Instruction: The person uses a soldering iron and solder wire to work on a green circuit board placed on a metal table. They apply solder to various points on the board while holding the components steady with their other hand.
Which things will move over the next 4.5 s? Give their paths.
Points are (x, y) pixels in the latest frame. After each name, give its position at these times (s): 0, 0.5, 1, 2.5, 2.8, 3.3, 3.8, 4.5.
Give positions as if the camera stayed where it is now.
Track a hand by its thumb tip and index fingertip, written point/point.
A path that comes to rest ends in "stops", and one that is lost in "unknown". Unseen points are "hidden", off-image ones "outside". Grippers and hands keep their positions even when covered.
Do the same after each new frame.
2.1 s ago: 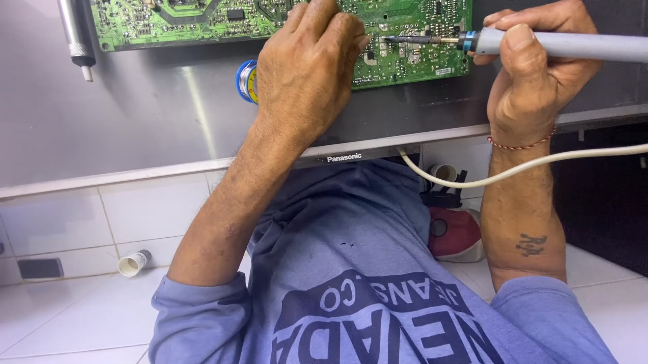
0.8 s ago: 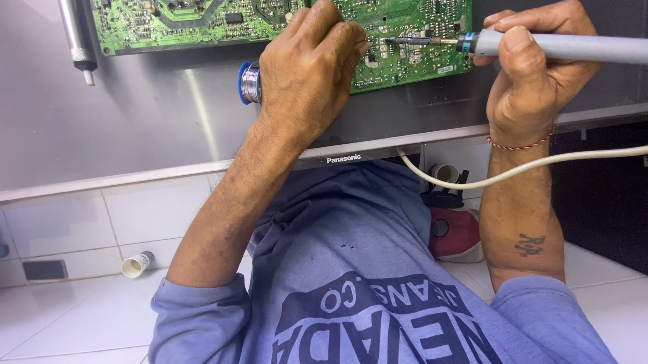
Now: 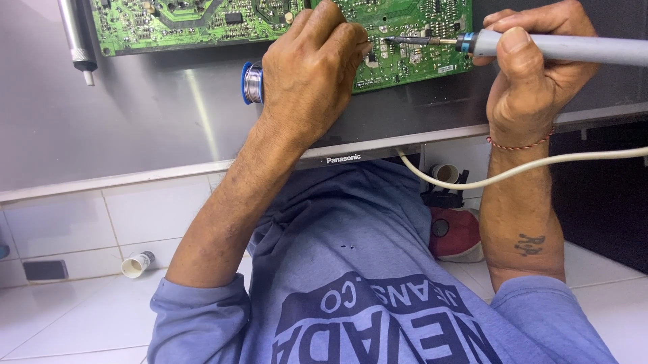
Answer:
grey soldering iron: (537, 47) (535, 52) (535, 61) (533, 61) (532, 61) (534, 61) (534, 61) (535, 56)
right hand: (513, 32)/(507, 30) (503, 42)/(505, 32) (498, 55)/(508, 37) (495, 53)/(503, 39) (497, 54)/(504, 40) (495, 53)/(503, 41) (496, 52)/(503, 39) (500, 48)/(502, 37)

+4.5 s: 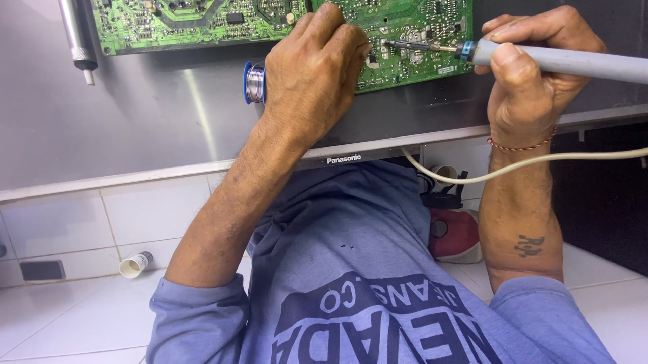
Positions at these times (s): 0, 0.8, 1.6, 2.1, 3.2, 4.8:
grey soldering iron: (535, 58) (535, 58) (533, 58) (535, 58) (550, 57) (458, 37)
blue spool of solder wire: (255, 83) (255, 80) (255, 77) (256, 76) (262, 76) (241, 75)
right hand: (500, 49)/(502, 38) (501, 48)/(501, 37) (498, 47)/(500, 36) (498, 51)/(502, 38) (520, 48)/(523, 35) (461, 56)/(457, 4)

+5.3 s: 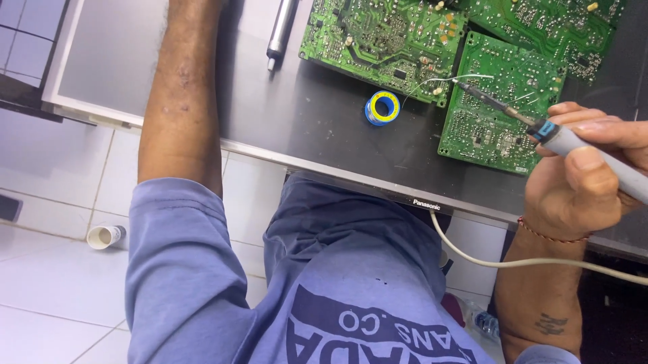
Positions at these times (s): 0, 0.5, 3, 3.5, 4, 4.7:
grey soldering iron: (582, 155) (607, 205) (599, 205) (601, 197) (596, 194) (590, 194)
right hand: (581, 156)/(587, 136) (604, 199)/(606, 186) (594, 196)/(588, 185) (592, 187)/(593, 175) (583, 186)/(582, 173) (577, 183)/(579, 177)

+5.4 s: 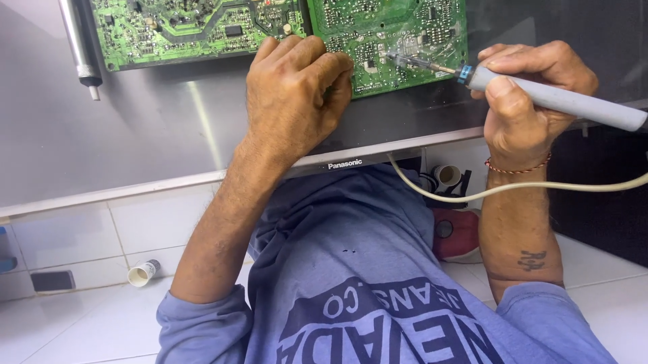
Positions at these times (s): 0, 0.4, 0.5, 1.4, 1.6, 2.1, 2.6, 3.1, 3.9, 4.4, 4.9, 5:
grey soldering iron: (521, 89) (518, 87) (518, 87) (515, 90) (518, 108) (562, 79) (539, 60) (523, 55) stops
right hand: (493, 84)/(498, 68) (490, 85)/(494, 68) (489, 81)/(492, 66) (491, 86)/(495, 69) (490, 94)/(504, 82) (558, 82)/(555, 55) (525, 39)/(525, 47) (509, 37)/(504, 41) (506, 36)/(501, 37) (505, 38)/(502, 35) (504, 39)/(501, 37) (503, 39)/(500, 41)

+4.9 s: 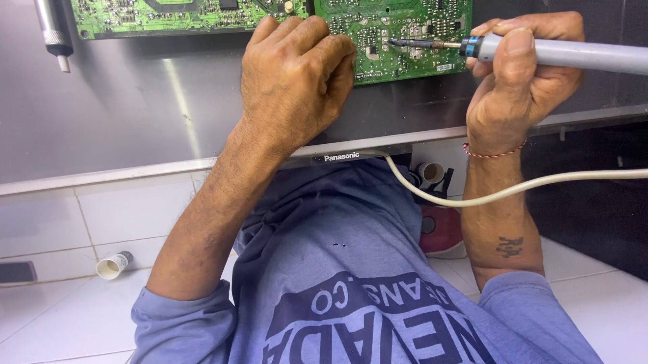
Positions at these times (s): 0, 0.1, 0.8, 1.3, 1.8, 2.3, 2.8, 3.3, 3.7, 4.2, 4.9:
left hand: (346, 46)/(341, 60) (345, 47)/(341, 60) (343, 45)/(341, 60) (347, 44)/(341, 61) (342, 46)/(340, 61) (346, 43)/(339, 61) (345, 45)/(340, 59) (347, 40)/(349, 43) (340, 36)/(340, 50) stops

